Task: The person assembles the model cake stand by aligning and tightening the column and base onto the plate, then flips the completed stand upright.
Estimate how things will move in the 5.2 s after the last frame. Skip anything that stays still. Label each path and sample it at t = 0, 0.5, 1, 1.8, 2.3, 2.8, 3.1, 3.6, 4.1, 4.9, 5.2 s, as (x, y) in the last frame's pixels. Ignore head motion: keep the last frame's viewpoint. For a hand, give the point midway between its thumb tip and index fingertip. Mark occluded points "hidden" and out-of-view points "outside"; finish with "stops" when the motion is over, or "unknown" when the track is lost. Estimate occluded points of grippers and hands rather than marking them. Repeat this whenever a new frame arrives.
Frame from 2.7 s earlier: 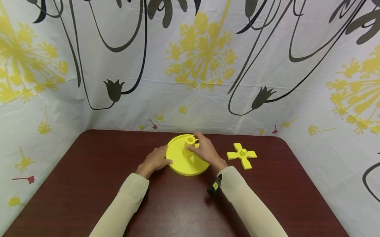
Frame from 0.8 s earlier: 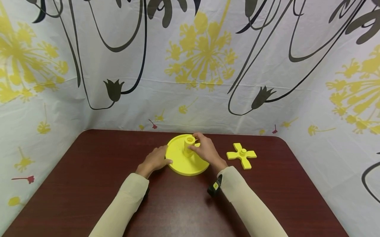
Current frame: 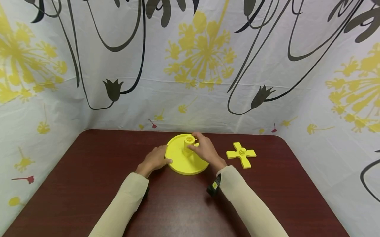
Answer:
yellow cross-shaped base: (242, 153) (242, 153) (242, 153) (242, 153) (242, 153) (242, 153) (242, 153) (242, 154) (239, 156) (235, 149) (231, 147)
right hand: (192, 141) (192, 139) (191, 140) (191, 140) (193, 141) (225, 138) (245, 142) (252, 151) (251, 156) (246, 150) (243, 147)

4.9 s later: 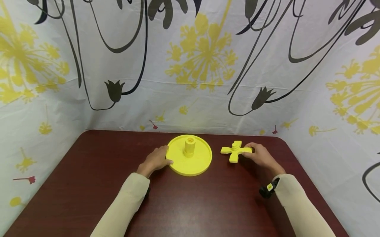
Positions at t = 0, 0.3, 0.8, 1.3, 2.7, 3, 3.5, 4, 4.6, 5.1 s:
yellow cross-shaped base: (236, 150) (233, 148) (226, 144) (217, 141) (196, 136) (191, 134) (186, 134) (186, 134) (190, 136) (189, 137)
right hand: (247, 151) (244, 148) (236, 142) (226, 135) (198, 131) (194, 133) (187, 136) (187, 136) (200, 135) (199, 140)

